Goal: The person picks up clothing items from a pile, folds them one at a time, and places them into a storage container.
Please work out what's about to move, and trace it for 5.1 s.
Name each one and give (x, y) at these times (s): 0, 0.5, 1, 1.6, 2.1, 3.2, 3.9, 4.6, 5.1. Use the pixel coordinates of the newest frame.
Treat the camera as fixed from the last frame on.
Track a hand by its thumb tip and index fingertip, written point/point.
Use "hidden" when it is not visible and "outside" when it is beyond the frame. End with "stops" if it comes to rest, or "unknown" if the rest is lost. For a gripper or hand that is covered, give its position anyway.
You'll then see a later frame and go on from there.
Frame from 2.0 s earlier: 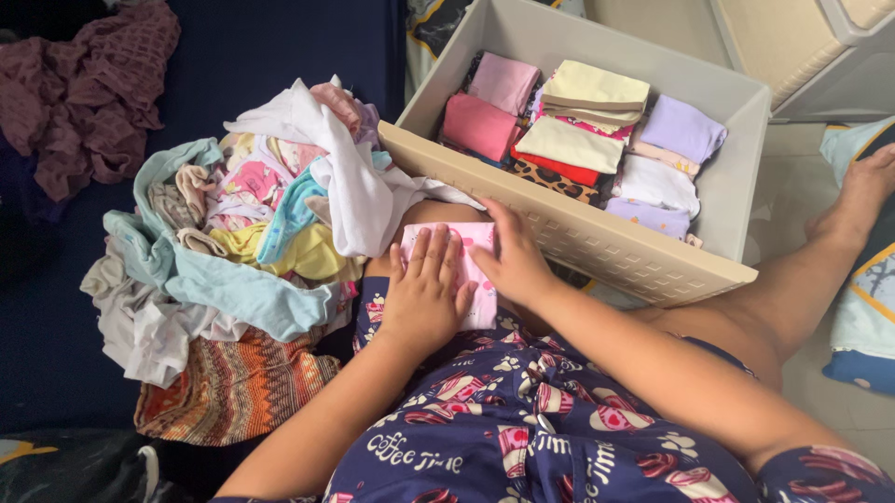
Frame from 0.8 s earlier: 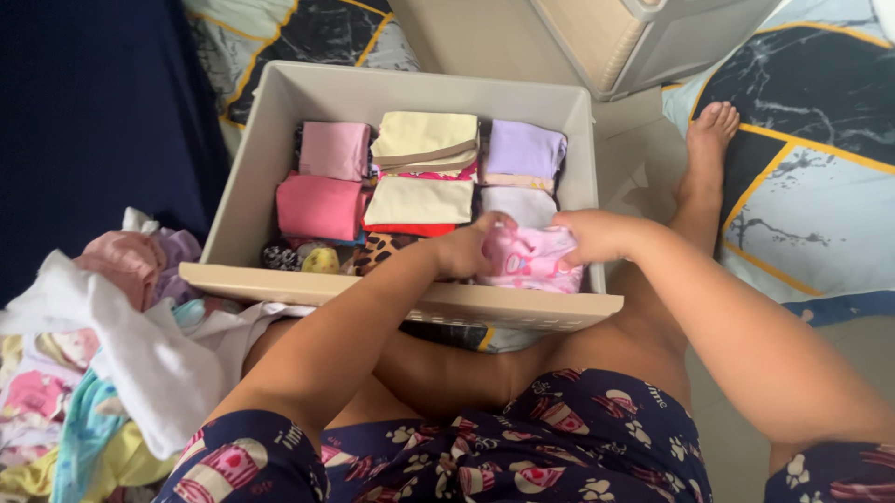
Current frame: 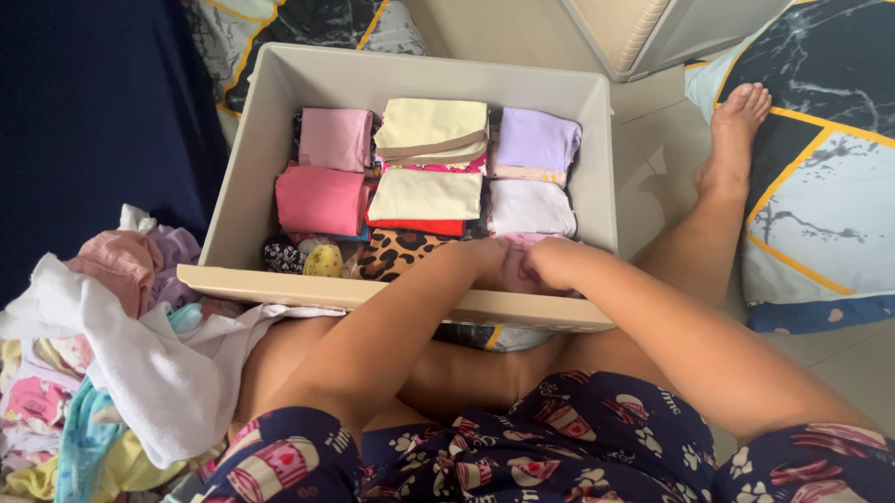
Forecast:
pink printed garment: (523, 263) (535, 281) stops
white garment: (147, 356) (147, 356) (137, 360) outside outside outside stops
turquoise underwear: (84, 436) (84, 436) (84, 436) (110, 416) (161, 409) (350, 432) (336, 357) (366, 461) (292, 396)
left hand: (506, 288)/(511, 263) (471, 260)/(458, 242) (177, 410)/(167, 418) unknown
right hand: (541, 280)/(529, 281) (508, 258)/(506, 248) (222, 431)/(203, 391) (107, 382)/(64, 368) (156, 390)/(153, 370) (334, 435)/(318, 410) (345, 386)/(358, 373) (447, 500)/(438, 476) (412, 386)/(394, 360)

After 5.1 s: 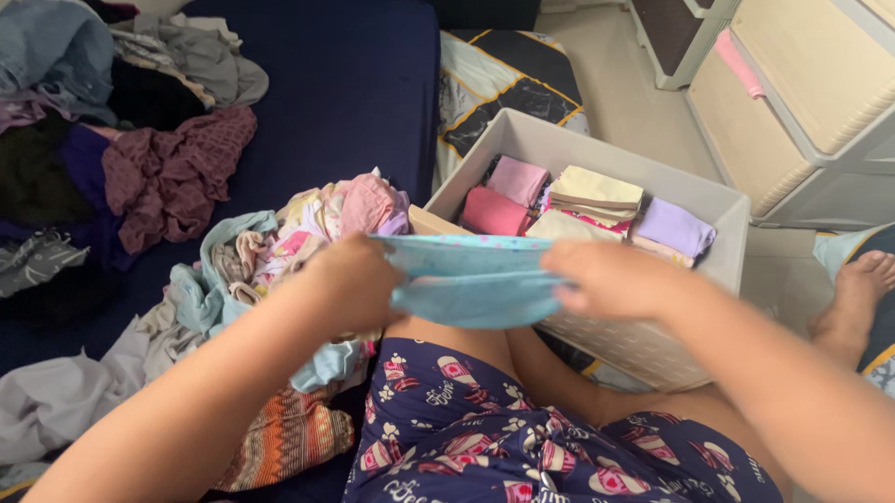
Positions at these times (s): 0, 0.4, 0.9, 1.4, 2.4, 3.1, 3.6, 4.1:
turquoise underwear: (473, 282) (464, 270) (445, 241) (439, 324) (436, 313) (438, 307) (434, 307) (444, 330)
left hand: (403, 321)/(392, 285) (392, 261)/(381, 240) (366, 216)/(354, 206) (395, 393)/(392, 383) (398, 367)/(400, 356) (396, 356)/(406, 340) (403, 352)/(404, 329) (399, 325)/(401, 324)
right hand: (562, 297)/(554, 279) (550, 262)/(561, 256) (520, 192)/(527, 181) (509, 373)/(517, 361) (488, 349)/(478, 336) (491, 334)/(481, 325) (476, 338)/(468, 321) (492, 315)/(487, 313)

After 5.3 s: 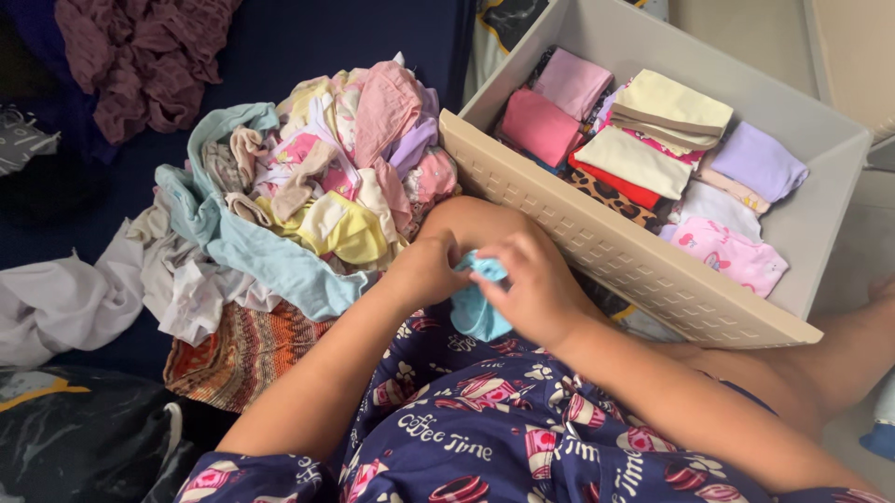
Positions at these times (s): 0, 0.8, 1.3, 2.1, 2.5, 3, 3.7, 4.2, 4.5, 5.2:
turquoise underwear: (481, 293) (505, 245) (512, 233) (572, 188) (579, 77) (538, 67) (494, 130) (481, 140) (474, 146) hidden
yellow dotted underwear: (336, 228) (336, 228) (336, 228) (336, 228) (336, 228) (336, 228) (336, 228) (336, 228) (336, 228) (368, 231)
left hand: (471, 276)/(453, 255) (499, 265)/(492, 219) (528, 225)/(521, 231) (566, 200)/(560, 193) (552, 67)/(566, 62) (532, 56)/(534, 56) (498, 88)/(504, 78) (487, 130)/(485, 122) (436, 109)/(444, 98) (355, 231)/(338, 209)
right hand: (477, 280)/(483, 255) (521, 250)/(525, 225) (537, 246)/(529, 226) (622, 155)/(596, 165) (589, 76)/(612, 70) (575, 32)/(554, 40) (496, 99)/(488, 110) (479, 166)/(473, 160) (484, 121)/(490, 125) (393, 258)/(385, 210)

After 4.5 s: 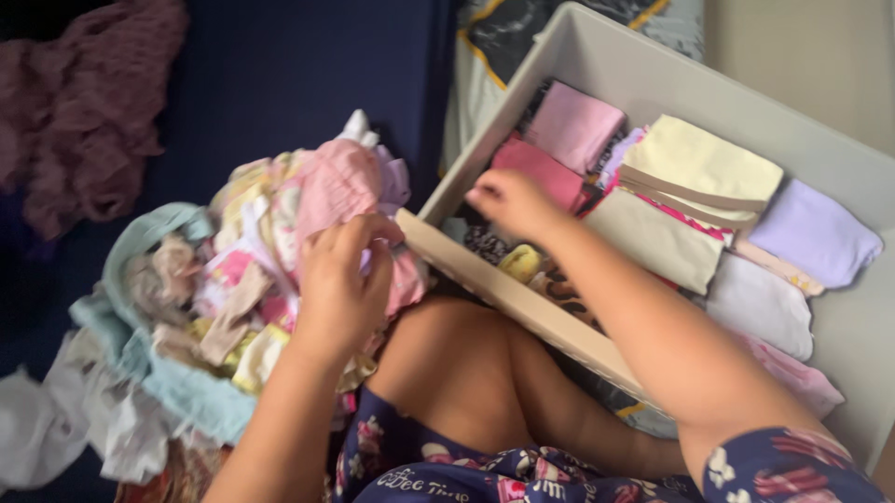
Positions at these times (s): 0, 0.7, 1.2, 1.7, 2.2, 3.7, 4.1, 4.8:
yellow dotted underwear: (256, 359) (320, 368) (385, 498) (450, 460) (477, 459) outside outside outside
left hand: (380, 251)/(390, 238) (290, 400)/(267, 375) (340, 485)/(307, 463) outside/(451, 492) (470, 472)/(473, 445) outside outside outside
right hand: (466, 199)/(475, 198) (346, 412)/(334, 352) (413, 471)/(382, 436) outside/(459, 468) outside/(522, 444) outside unknown

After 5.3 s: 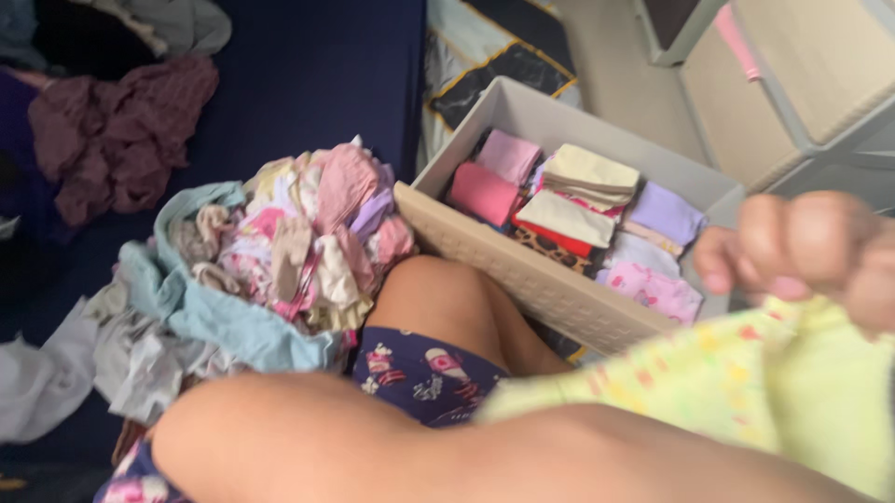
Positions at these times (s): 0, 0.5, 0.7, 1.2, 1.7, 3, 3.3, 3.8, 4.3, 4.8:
yellow dotted underwear: (727, 384) (711, 401) (556, 347) (427, 252) (435, 328) (430, 314) (431, 315) (431, 318) (430, 315) (440, 335)
right hand: outside/(860, 336) (884, 334)/(817, 340) (669, 272)/(684, 266) (520, 287)/(537, 280) (503, 358)/(509, 358) (479, 358)/(472, 338) (476, 335)/(476, 326) (475, 329)/(470, 321) (473, 343)/(466, 321) (486, 314)/(483, 309)

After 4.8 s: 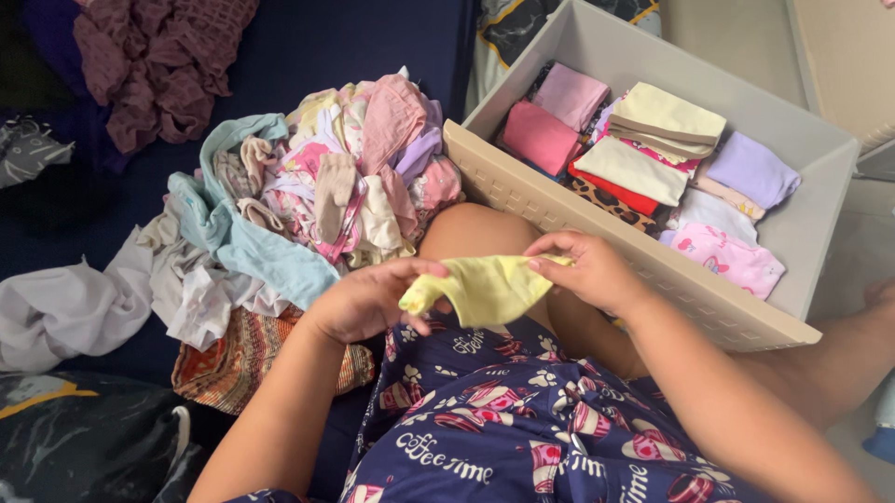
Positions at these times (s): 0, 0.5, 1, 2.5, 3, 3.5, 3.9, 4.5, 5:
yellow dotted underwear: (482, 286) (500, 296) (473, 310) (520, 261) (537, 231) (597, 227) (565, 216) (563, 214) (568, 188)
left hand: (406, 298)/(439, 277) (473, 304)/(470, 293) (464, 296)/(455, 285) (500, 283)/(510, 239) (540, 228)/(527, 226) (581, 234)/(579, 217) (567, 224)/(558, 210) (531, 203)/(547, 199) (553, 167)/(556, 164)
right hand: (534, 267)/(530, 260) (518, 275)/(518, 259) (487, 325)/(469, 301) (521, 281)/(534, 257) (552, 256)/(554, 213) (624, 211)/(606, 225) (577, 224)/(568, 200) (562, 228)/(580, 215) (615, 150)/(580, 167)

